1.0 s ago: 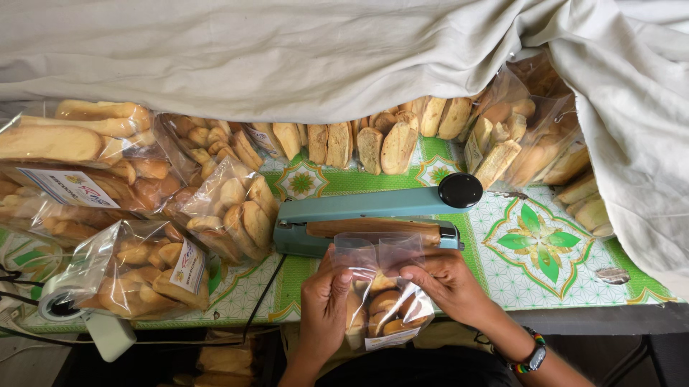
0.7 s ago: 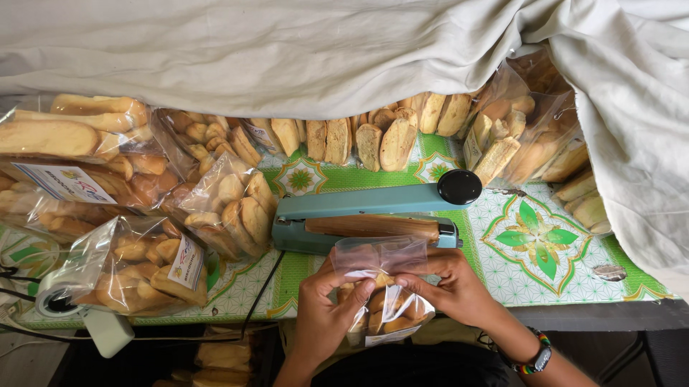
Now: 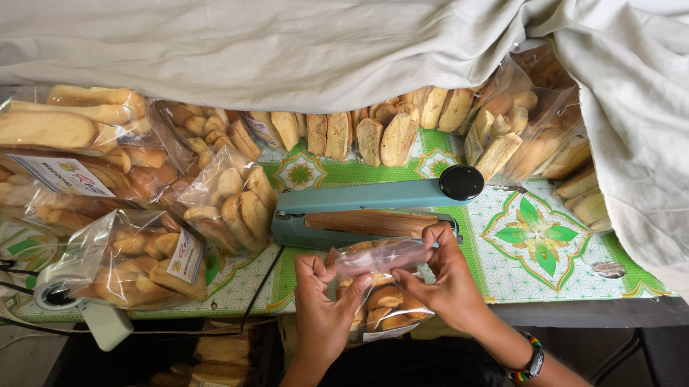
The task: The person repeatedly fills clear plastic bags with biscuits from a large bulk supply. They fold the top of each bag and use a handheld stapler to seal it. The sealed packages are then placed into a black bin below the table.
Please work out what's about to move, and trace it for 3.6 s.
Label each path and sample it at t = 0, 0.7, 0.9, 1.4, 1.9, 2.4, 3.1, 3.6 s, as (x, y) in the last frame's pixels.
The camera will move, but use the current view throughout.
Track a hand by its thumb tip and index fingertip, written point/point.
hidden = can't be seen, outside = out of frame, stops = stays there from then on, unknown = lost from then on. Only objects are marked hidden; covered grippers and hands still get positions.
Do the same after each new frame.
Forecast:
clear labeled bag of biscuits: (384, 292) (391, 300) (400, 327) (403, 298) (409, 279) (404, 282) (384, 275) (385, 273)
left hand: (370, 276)/(332, 270) (367, 285)/(345, 263) (346, 282)/(365, 251) (359, 267)/(399, 264) (359, 262)/(401, 257) (357, 265)/(397, 258) (340, 257)/(382, 249) (339, 256)/(381, 247)
right hand: (395, 275)/(421, 246) (400, 293)/(386, 282) (408, 269)/(399, 262) (411, 233)/(411, 228) (423, 227)/(411, 218) (438, 174)/(422, 177) (378, 196)/(378, 199) (379, 196)/(381, 200)

